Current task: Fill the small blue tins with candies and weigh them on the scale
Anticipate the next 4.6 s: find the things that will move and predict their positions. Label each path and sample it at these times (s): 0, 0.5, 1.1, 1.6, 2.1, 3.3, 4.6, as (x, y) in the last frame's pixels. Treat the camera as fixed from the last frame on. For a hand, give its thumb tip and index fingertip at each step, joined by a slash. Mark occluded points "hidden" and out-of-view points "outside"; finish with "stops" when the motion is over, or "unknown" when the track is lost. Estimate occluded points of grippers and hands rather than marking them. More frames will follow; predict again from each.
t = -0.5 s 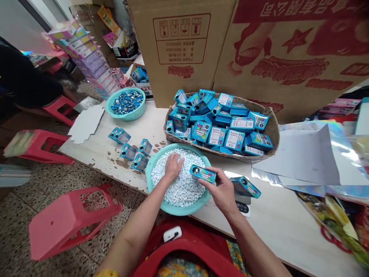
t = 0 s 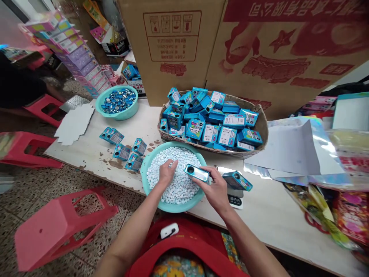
small blue tin: (198, 173) (185, 177) (186, 173) (185, 172) (233, 197) (246, 183) (240, 176)
small blue tin: (238, 181) (238, 181) (238, 181) (238, 181) (238, 181) (141, 129) (145, 134)
left hand: (178, 161)/(175, 167) (169, 152)/(172, 156) (172, 147)/(173, 154) (171, 147)/(175, 155) unknown
right hand: (195, 177)/(200, 169) (180, 179)/(183, 170) (180, 177)/(184, 168) (178, 176)/(182, 167) (233, 202)/(240, 193) (248, 185)/(255, 181) (240, 178)/(247, 173)

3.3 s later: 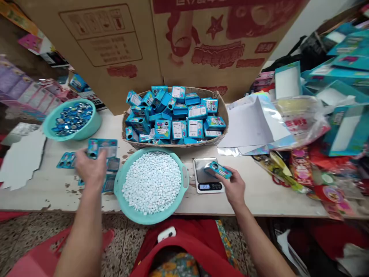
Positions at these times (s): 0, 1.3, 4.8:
small blue tin: (218, 171) (210, 167) (212, 169)
small blue tin: (102, 148) (115, 151) (115, 151)
left hand: (109, 149)/(94, 149) (147, 162)/(150, 166) (152, 182)/(149, 184)
right hand: (218, 174)/(224, 168) (210, 169)/(215, 163) (187, 210)/(190, 198)

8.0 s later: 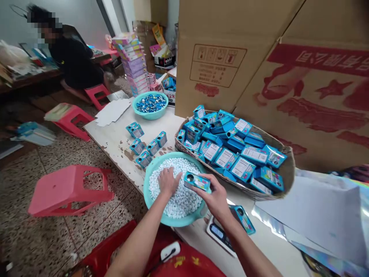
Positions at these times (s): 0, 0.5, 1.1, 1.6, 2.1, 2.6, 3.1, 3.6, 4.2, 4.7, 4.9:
small blue tin: (242, 219) (242, 219) (242, 219) (242, 219) (242, 219) (244, 220) (228, 205) (220, 207) (201, 192) (184, 184) (120, 153)
small blue tin: (197, 182) (194, 181) (188, 182) (187, 183) (283, 219) (284, 248) (246, 218) (243, 216) stops
left hand: (179, 174)/(174, 170) (176, 160)/(177, 165) (178, 155)/(180, 164) (181, 156)/(182, 164) (199, 178)/(198, 173) (244, 224)/(253, 216) (234, 214)/(233, 200) (180, 183)/(182, 181) (192, 189)/(200, 187) (182, 190)/(180, 177) (125, 157)/(119, 152)
right hand: (194, 187)/(197, 178) (192, 184)/(194, 176) (186, 186)/(188, 177) (185, 187)/(187, 178) (285, 223)/(296, 217) (296, 255)/(307, 252) (248, 222)/(258, 215) (219, 214)/(222, 206) (198, 200)/(202, 192) (190, 196)/(196, 180) (173, 170)/(179, 158)

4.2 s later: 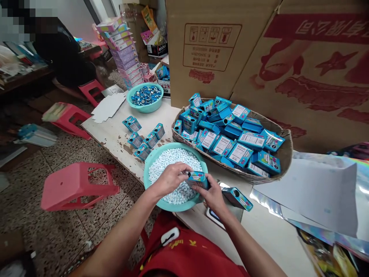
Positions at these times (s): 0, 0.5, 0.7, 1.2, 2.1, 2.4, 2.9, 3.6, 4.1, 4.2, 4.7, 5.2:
small blue tin: (197, 179) (177, 172) (115, 147) (133, 137) (132, 124) stops
small blue tin: (159, 131) (159, 131) (159, 131) (153, 130) (142, 123) (137, 121) (122, 108) stops
small blue tin: (151, 140) (151, 140) (151, 140) (151, 140) (151, 140) (147, 140) (145, 139) (145, 139) (144, 139) (143, 139) (140, 138) (138, 134)
small blue tin: (136, 140) (136, 140) (136, 140) (129, 135) (129, 122) stops
left hand: (187, 176)/(194, 173) (176, 177)/(174, 166) (120, 150)/(114, 146) (133, 139)/(127, 130) (130, 132)/(130, 131) (142, 136)/(139, 134) (128, 134)/(127, 132) (132, 137)/(134, 138) (131, 146)/(133, 146) (131, 146)/(134, 145) (131, 137)/(133, 137) (134, 136)/(136, 130)
right hand: (193, 186)/(197, 179) (185, 182)/(191, 167) (168, 159)/(174, 148) (155, 141)/(148, 125) (152, 135)/(149, 128) (151, 135)/(150, 128) (142, 138)/(142, 134) (142, 139)/(143, 135) (141, 139)/(142, 135) (140, 139)/(142, 135) (139, 140)/(140, 135) (146, 136)/(143, 127)

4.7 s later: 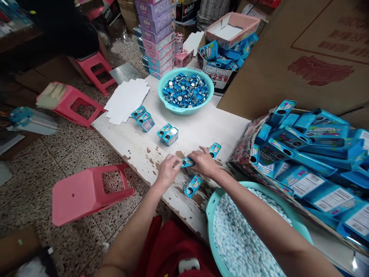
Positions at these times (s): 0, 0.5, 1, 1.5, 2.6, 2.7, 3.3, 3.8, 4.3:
small blue tin: (171, 136) (171, 136) (171, 136) (171, 136) (158, 131) (155, 128) stops
small blue tin: (214, 150) (214, 150) (213, 157) (185, 153) (159, 137) (156, 135) stops
small blue tin: (187, 162) (190, 162) (191, 173) (149, 148) (144, 119) (141, 116) (146, 115) stops
small blue tin: (193, 185) (193, 185) (195, 184) (154, 153) (148, 123) (146, 121) (149, 120) stops
small blue tin: (165, 132) (165, 132) (165, 132) (165, 132) (153, 127) (150, 124) stops
small blue tin: (146, 122) (146, 122) (146, 122) (146, 122) (139, 115) (137, 112) (142, 111) stops
small blue tin: (139, 115) (139, 115) (139, 115) (139, 115) (135, 110) (133, 107) (139, 106) stops
left hand: (179, 165)/(182, 164) (187, 167)/(190, 156) (199, 191)/(192, 168) (157, 155)/(149, 143) (145, 134)/(128, 115) (145, 130)/(130, 113) (157, 166)/(150, 158) (276, 261)/(258, 230) (287, 247)/(270, 229)
right hand: (189, 168)/(189, 160) (202, 166)/(196, 149) (211, 160)/(206, 154) (189, 157)/(184, 151) (158, 146)/(163, 122) (153, 142)/(159, 121) (176, 155)/(177, 136) outside outside

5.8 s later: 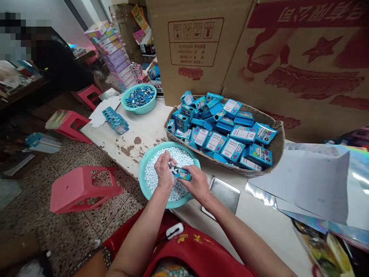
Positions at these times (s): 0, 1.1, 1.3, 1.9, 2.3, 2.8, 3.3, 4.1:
small blue tin: (181, 173) (231, 194) stops
small blue tin: (262, 155) (260, 153) (251, 154) (201, 181) (192, 162) (181, 157) (185, 171) (177, 174)
left hand: (166, 151)/(171, 162) (180, 168)/(177, 167) (177, 163)/(175, 166) (165, 153)/(166, 160) (161, 156)/(162, 161) (173, 157)/(174, 159) (177, 157)/(176, 161) (166, 154)/(168, 161)
right hand: (179, 178)/(181, 169) (249, 161)/(260, 149) (245, 158)/(254, 145) (195, 191)/(195, 171) (195, 157)/(195, 156) (182, 167)/(196, 143) (184, 180)/(178, 159) (174, 181)/(174, 169)

